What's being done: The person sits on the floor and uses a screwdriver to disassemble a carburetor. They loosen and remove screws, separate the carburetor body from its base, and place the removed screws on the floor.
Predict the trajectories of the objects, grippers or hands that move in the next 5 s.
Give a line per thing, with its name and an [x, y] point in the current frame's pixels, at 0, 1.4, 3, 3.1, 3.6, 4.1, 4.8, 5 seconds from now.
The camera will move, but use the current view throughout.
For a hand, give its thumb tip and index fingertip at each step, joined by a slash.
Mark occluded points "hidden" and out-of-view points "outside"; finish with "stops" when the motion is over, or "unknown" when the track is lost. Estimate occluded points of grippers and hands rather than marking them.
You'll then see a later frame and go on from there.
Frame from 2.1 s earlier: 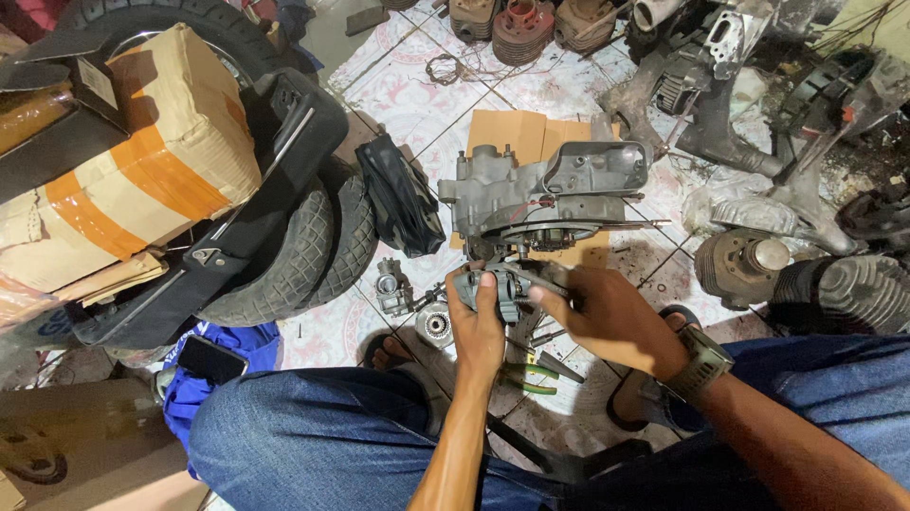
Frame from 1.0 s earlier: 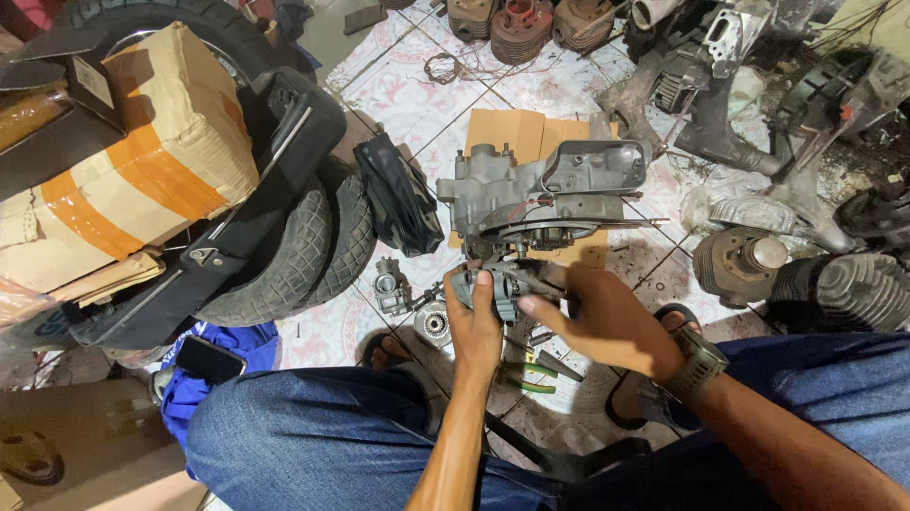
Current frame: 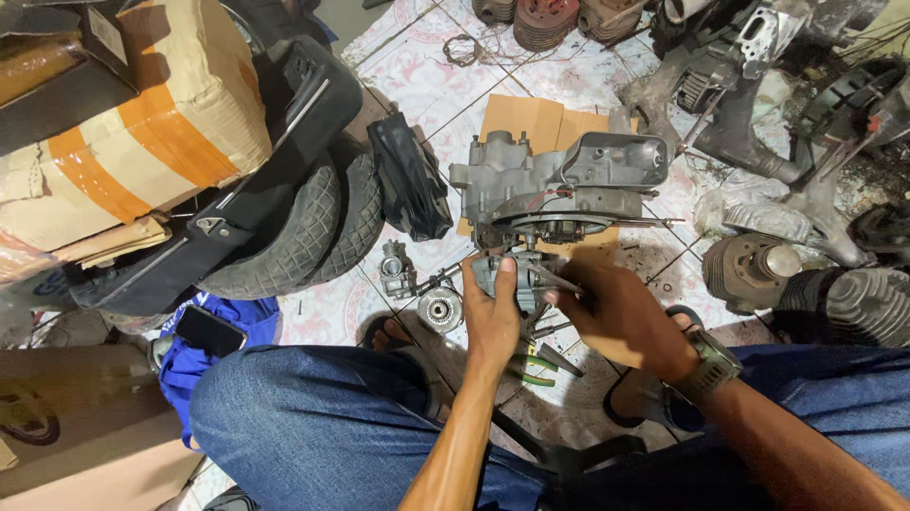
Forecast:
grey metal carburetor: [509, 278] [507, 276] [440, 271] [439, 268] [450, 262] [454, 269] [435, 283] [425, 291]
small steel wrench: [556, 280] [551, 279] [546, 301] [545, 299] hidden hidden hidden hidden
long dark-handled screwdriver: hidden hidden hidden hidden [600, 302] [600, 302] [570, 307] [566, 308]
left hand: [509, 262]/[500, 255] [511, 259]/[495, 253] [400, 245]/[412, 251] [397, 243]/[409, 250] [408, 238]/[418, 253] [412, 242]/[438, 247] [379, 268]/[422, 254] [358, 281]/[412, 256]
right hand: [549, 294]/[554, 287] [542, 296]/[544, 281] [572, 324]/[572, 313] [571, 315]/[574, 306] [562, 310]/[556, 302] [556, 305]/[558, 305] [582, 319]/[570, 305] [590, 319]/[579, 310]

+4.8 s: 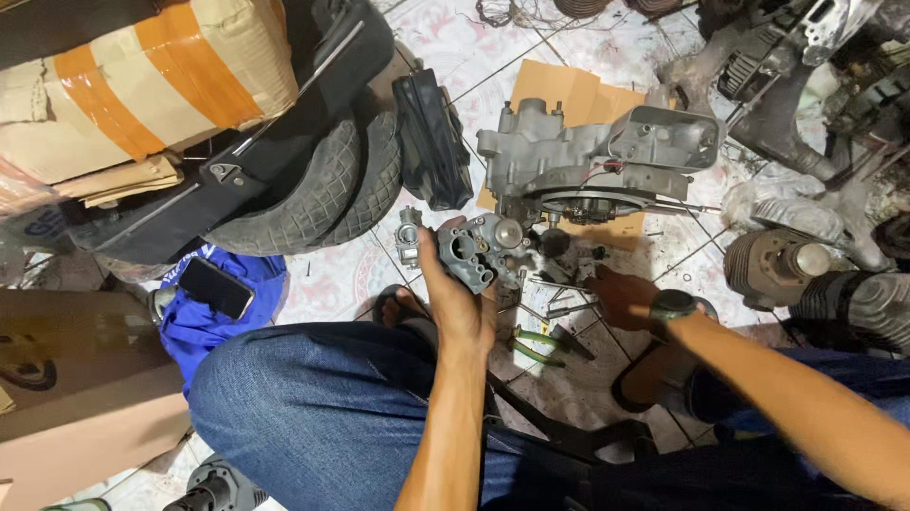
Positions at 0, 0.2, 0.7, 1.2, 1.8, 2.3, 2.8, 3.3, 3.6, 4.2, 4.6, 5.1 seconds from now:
grey metal carburetor: [476, 250] [467, 257] [473, 241] [491, 225] [572, 247] [581, 242] [569, 253] [549, 266] [547, 265] [488, 246] [456, 242] [451, 241]
long dark-handled screwdriver: [586, 290] [579, 290] [584, 282] [593, 236] [617, 247] [638, 242] [624, 239] [598, 262] [596, 261] [583, 279] [568, 305] [555, 314]
left hand: [419, 229]/[463, 219] [400, 240]/[455, 219] [420, 231]/[455, 212] [515, 252]/[449, 198] [595, 280]/[553, 226] [580, 282]/[559, 210] [506, 221]/[558, 242] [502, 224]/[555, 228] [503, 224]/[554, 225] [444, 223]/[481, 201] [419, 234]/[441, 208] [405, 242]/[428, 209]
right hand: [600, 302]/[588, 287] [606, 303]/[594, 293] [605, 302]/[605, 289] [591, 260]/[588, 257] [589, 259]/[576, 250] [595, 242]/[596, 222] [577, 269]/[584, 225] [553, 298]/[582, 257] [559, 302]/[579, 250] [602, 303]/[580, 277] [583, 329]/[583, 316] [573, 336]/[571, 297]

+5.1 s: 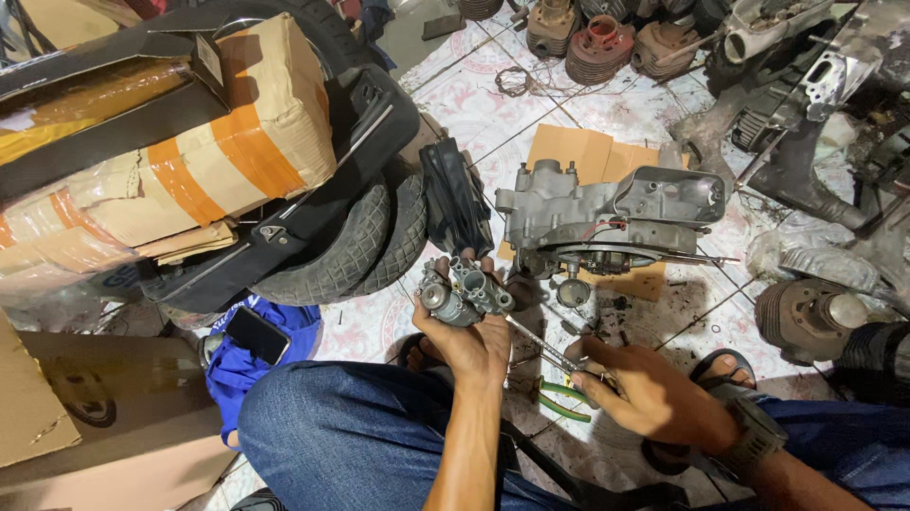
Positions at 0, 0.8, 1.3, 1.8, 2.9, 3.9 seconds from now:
grey metal carburetor: [464, 294] [465, 294] [464, 295] [469, 301] [480, 308] [480, 305]
left hand: [421, 295]/[442, 265] [420, 297]/[445, 269] [424, 301]/[446, 266] [431, 307]/[458, 269] [438, 311]/[470, 272] [439, 309]/[470, 270]
right hand: [580, 385]/[578, 347] [577, 371]/[614, 402] [571, 371]/[585, 374] [568, 377]/[581, 366] [562, 382]/[584, 389] [563, 381]/[579, 401]

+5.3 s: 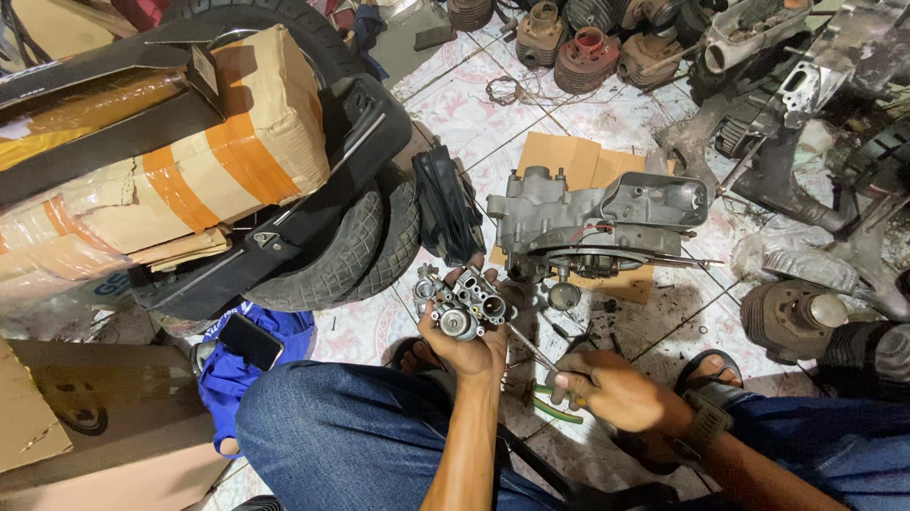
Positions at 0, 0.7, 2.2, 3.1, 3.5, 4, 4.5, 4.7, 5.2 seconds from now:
right hand: [555, 378]/[561, 399] [555, 377]/[571, 396] [548, 375]/[573, 406] [544, 373]/[587, 399] [552, 378]/[576, 375] [552, 373]/[570, 389] [548, 374]/[564, 391] [551, 372]/[569, 401] [546, 375]/[573, 391]

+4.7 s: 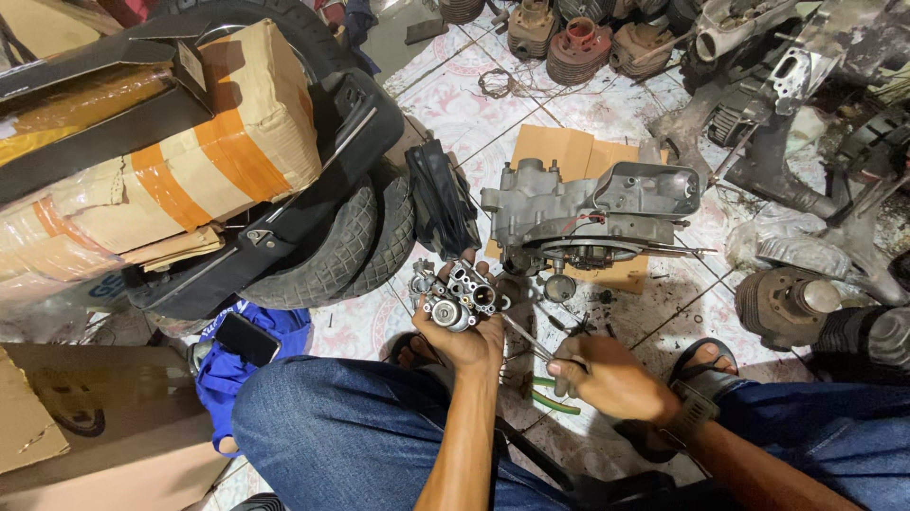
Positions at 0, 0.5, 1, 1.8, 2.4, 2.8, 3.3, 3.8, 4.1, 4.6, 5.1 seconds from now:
grey metal carburetor: [458, 297] [457, 297] [463, 298] [462, 298] [460, 296] [460, 296] [459, 295] [467, 298] [475, 300] [487, 305] [492, 306]
long dark-handled screwdriver: [552, 359] [552, 360] [555, 363] [554, 361] [552, 358] [553, 362] [553, 359] [566, 365] [573, 340] stops
left hand: [422, 299]/[451, 265] [422, 299]/[451, 266] [425, 298]/[454, 267] [424, 298]/[451, 267] [423, 299]/[452, 266] [423, 299]/[452, 266] [424, 302]/[452, 266] [425, 301]/[456, 266] [435, 302]/[465, 269] [445, 305]/[477, 271] [449, 306]/[482, 273]
right hand: [546, 361]/[564, 390] [541, 365]/[568, 380] [544, 366]/[571, 387] [542, 363]/[568, 386] [546, 365]/[565, 387] [542, 367]/[571, 387] [561, 364]/[562, 376] [555, 372]/[566, 373] [535, 339]/[534, 339] [530, 329]/[532, 324] [530, 330]/[532, 328]

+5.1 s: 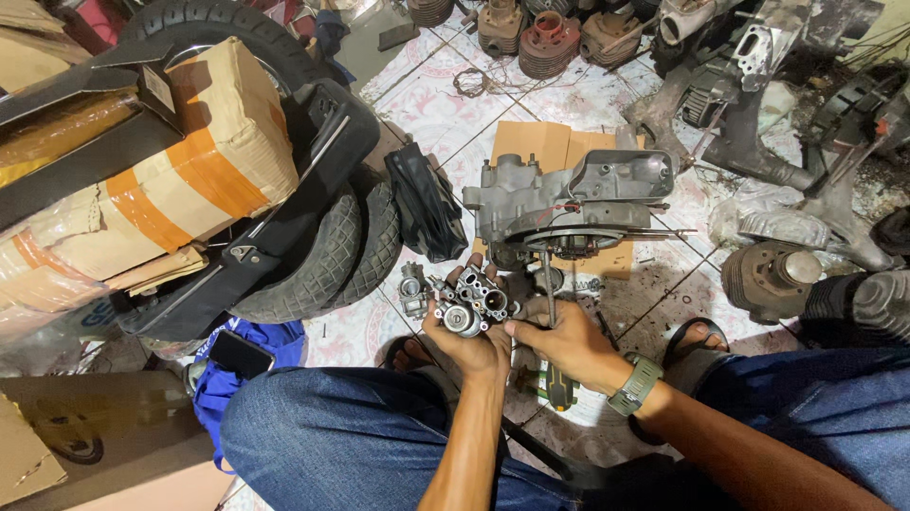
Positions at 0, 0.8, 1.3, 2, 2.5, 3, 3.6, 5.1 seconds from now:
grey metal carburetor: [472, 304] [452, 300] [426, 303] [429, 303] [440, 301] [466, 315] [522, 334] [463, 289]
long dark-handled screwdriver: [553, 326] [568, 307] [577, 305] [580, 306] hidden hidden hidden hidden
yellow-handled screwdriver: hidden hidden hidden hidden hidden [599, 332] [588, 287] [580, 304]
left hand: [430, 307]/[460, 271] [412, 310]/[442, 272] [386, 312]/[412, 276] [387, 312]/[414, 274] [396, 305]/[432, 269] [428, 304]/[472, 275] [485, 289]/[537, 293] [425, 279]/[449, 272]
right hand: [512, 324]/[514, 322] [541, 312]/[541, 313] [563, 314]/[576, 309] [570, 317]/[580, 314] [581, 329]/[590, 324] [613, 344]/[617, 344] [560, 302]/[539, 279] [572, 336]/[556, 307]

